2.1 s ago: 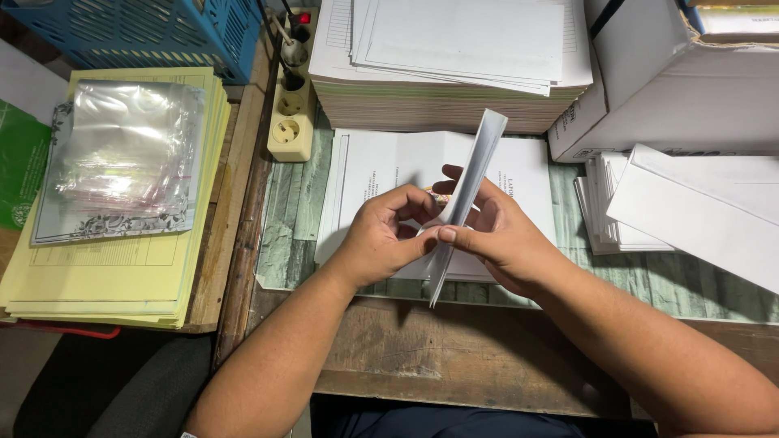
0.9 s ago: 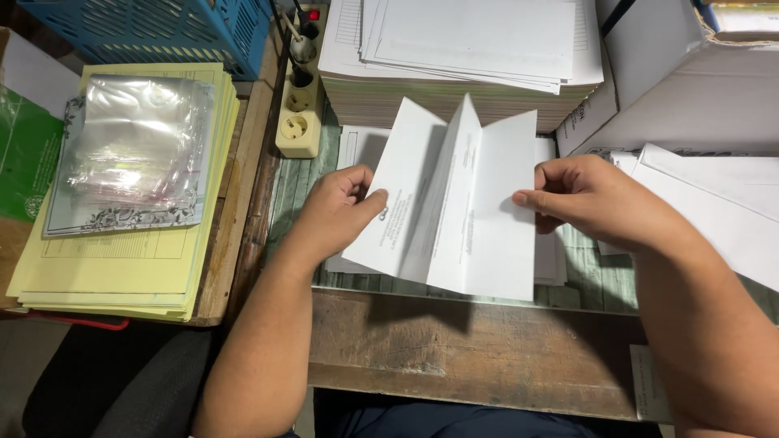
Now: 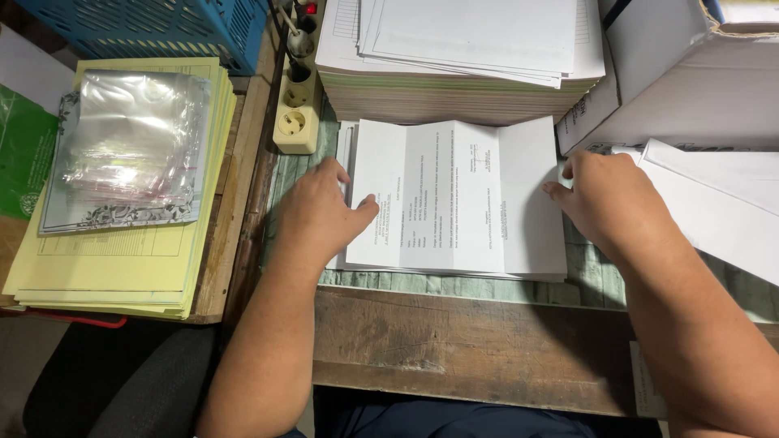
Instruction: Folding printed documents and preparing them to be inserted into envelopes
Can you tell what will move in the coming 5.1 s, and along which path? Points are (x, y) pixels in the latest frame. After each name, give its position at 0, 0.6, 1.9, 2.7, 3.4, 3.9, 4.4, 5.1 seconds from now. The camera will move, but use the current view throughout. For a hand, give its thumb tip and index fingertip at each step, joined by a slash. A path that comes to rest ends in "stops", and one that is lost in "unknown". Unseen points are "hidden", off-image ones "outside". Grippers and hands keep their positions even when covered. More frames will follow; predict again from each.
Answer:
creased white printed letter: (453, 197) (451, 196) (444, 199) (445, 197) (450, 203) (446, 213) (465, 167) (485, 145)
stack of printed documents: (441, 204) (441, 204) (441, 204) (444, 201) (446, 207) (442, 218) (470, 154) (490, 130)
left hand: (373, 200)/(343, 184) (456, 238)/(446, 177) (402, 184)/(328, 144) (369, 151)/(330, 105) (374, 184)/(316, 131) (368, 199)/(374, 170) (342, 171)/(331, 143) (371, 177)/(338, 140)
right hand: (551, 186)/(575, 193) (450, 211)/(461, 160) (489, 209)/(512, 166) (491, 209)/(512, 166) (490, 212)/(511, 165) (497, 191)/(541, 112) (560, 175)/(570, 151) (571, 170)/(593, 144)

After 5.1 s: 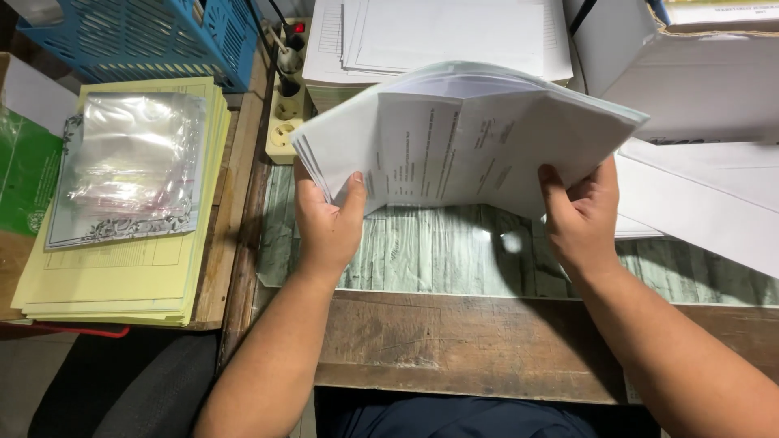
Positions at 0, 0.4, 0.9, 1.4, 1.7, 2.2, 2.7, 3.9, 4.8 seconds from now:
creased white printed letter: (463, 148) (466, 144) (467, 117) (433, 136) (417, 178) (445, 223) (446, 222) (449, 124) (478, 96)
stack of printed documents: (465, 134) (468, 128) (464, 111) (428, 129) (413, 160) (445, 202) (446, 192) (469, 78) (482, 91)
left hand: (358, 184)/(325, 150) (365, 179)/(332, 143) (251, 177)/(328, 126) (365, 195)/(348, 170) (353, 192)/(349, 154) (405, 217)/(394, 177) (399, 192)/(374, 159) (392, 187)/(371, 154) (353, 176)/(336, 153)
right hand: (546, 168)/(563, 143) (546, 171)/(566, 146) (550, 163)/(570, 138) (503, 197)/(519, 171) (585, 192)/(526, 170) (504, 206)/(506, 172) (501, 194)/(501, 166) (509, 157)/(515, 137) (590, 132)/(635, 76)

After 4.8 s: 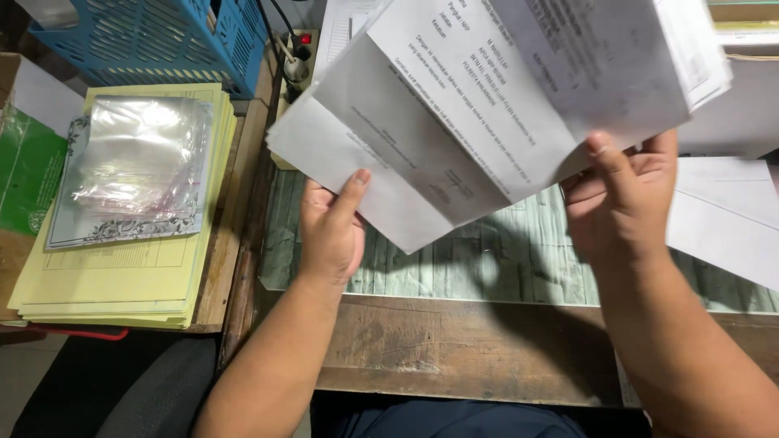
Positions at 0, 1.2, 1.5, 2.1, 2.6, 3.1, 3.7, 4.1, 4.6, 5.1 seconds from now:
creased white printed letter: (487, 103) (472, 169) (473, 166) (483, 164) (514, 193) (510, 241) (484, 168) (466, 156) (443, 224) (439, 202)
stack of printed documents: (489, 100) (472, 151) (473, 150) (483, 140) (509, 158) (504, 197) (486, 147) (470, 142) (443, 223) (439, 203)
left hand: (363, 178)/(346, 157) (366, 187)/(338, 154) (373, 191)/(340, 160) (385, 189)/(379, 178) (398, 192)/(391, 193) (409, 230)/(390, 208) (371, 191)/(339, 158) (365, 183)/(351, 182) (366, 228)/(351, 188) (363, 208)/(334, 164)
right hand: (593, 139)/(634, 88) (537, 191)/(563, 159) (544, 186)/(568, 160) (535, 186)/(543, 168) (549, 190)/(556, 177) (623, 205)/(590, 195) (567, 189)/(606, 161) (544, 189)/(558, 162) (525, 236)/(545, 182) (516, 213)/(533, 156)

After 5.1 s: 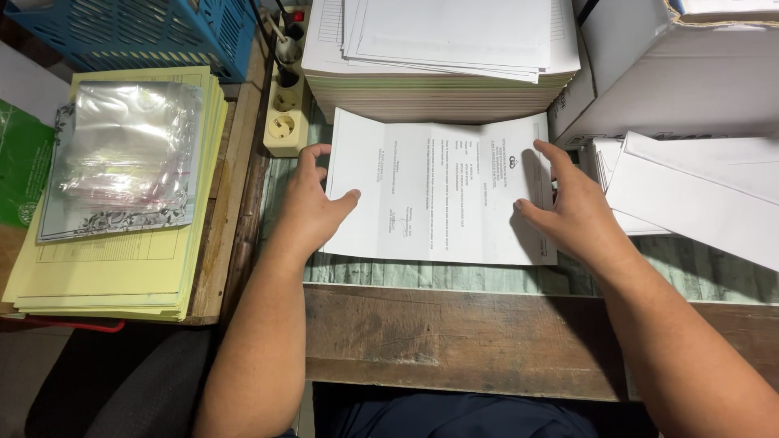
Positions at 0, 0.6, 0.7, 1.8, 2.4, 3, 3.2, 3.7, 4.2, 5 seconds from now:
white envelope: (700, 197) (700, 197) (700, 197) (700, 197) (700, 197) (700, 197) (700, 197) (700, 197) (683, 195) outside
left hand: (358, 198)/(327, 152) (352, 188)/(323, 157) (346, 188)/(323, 158) (362, 195)/(328, 155) (453, 226)/(437, 172) (417, 192)/(398, 146) (455, 237)/(455, 191) (448, 227)/(422, 165) (446, 227)/(426, 167) (459, 258)/(457, 180)
right hand: (519, 203)/(539, 142) (505, 207)/(528, 169) (502, 211)/(529, 174) (513, 214)/(526, 178) (453, 218)/(454, 170) (462, 211)/(490, 166) (464, 210)/(488, 166) (545, 227)/(529, 208) (653, 167)/(662, 153) (642, 204)/(655, 161)

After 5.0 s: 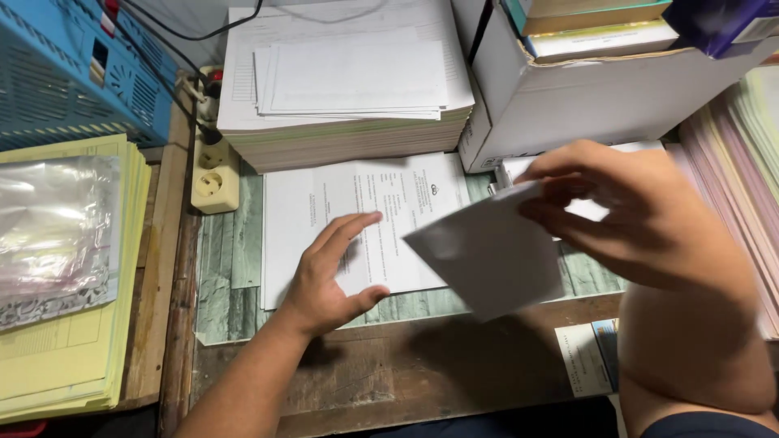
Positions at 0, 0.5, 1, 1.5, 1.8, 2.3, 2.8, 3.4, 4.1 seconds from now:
white envelope: (493, 253) (365, 203) (360, 197) (375, 203) (375, 205) (341, 202) (367, 187) (381, 221) (393, 203)
folded printed form with four boxes: hidden hidden hidden hidden (421, 186) (461, 137) (377, 238) (337, 240) (313, 225)
left hand: (387, 293)/(379, 218) (352, 240)/(362, 234) (353, 233)/(362, 240) (349, 241)/(353, 249) (349, 240)/(353, 244) (316, 222)/(275, 193) (361, 243)/(367, 245) (325, 226)/(326, 234) (295, 217)/(313, 211)
right hand: (530, 223)/(531, 185) (399, 225)/(385, 207) (421, 196)/(407, 179) (413, 227)/(418, 192) (411, 232)/(421, 194) (476, 170)/(465, 148) (405, 241)/(397, 206) (416, 207)/(398, 203) (439, 131)/(442, 127)

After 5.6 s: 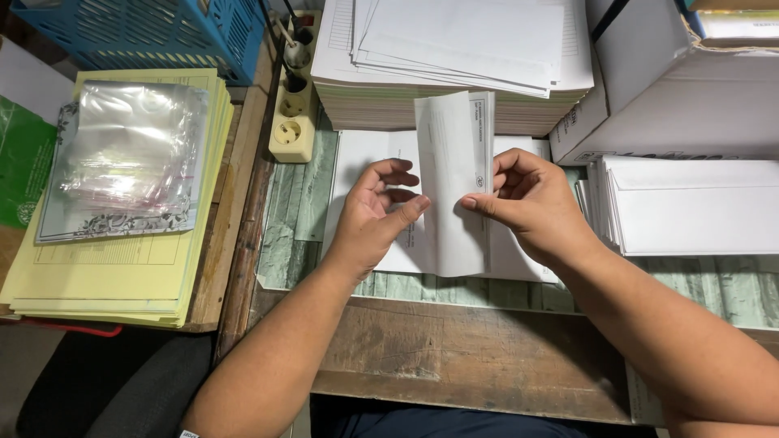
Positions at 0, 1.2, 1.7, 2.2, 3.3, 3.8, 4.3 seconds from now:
folded printed form with four boxes: (456, 183) (457, 173) (455, 178) (444, 196) (440, 201) (441, 204) (442, 207)
left hand: (425, 197)/(406, 167) (399, 183)/(399, 174) (367, 165)/(353, 140) (357, 180)/(328, 145) (447, 234)/(436, 178) (415, 206)/(352, 160) (505, 231)/(474, 164)
right hand: (466, 199)/(484, 180) (486, 155)/(497, 150) (555, 168)/(565, 127) (544, 189)/(555, 121) (450, 217)/(461, 167) (466, 217)/(498, 166) (478, 222)/(499, 165)

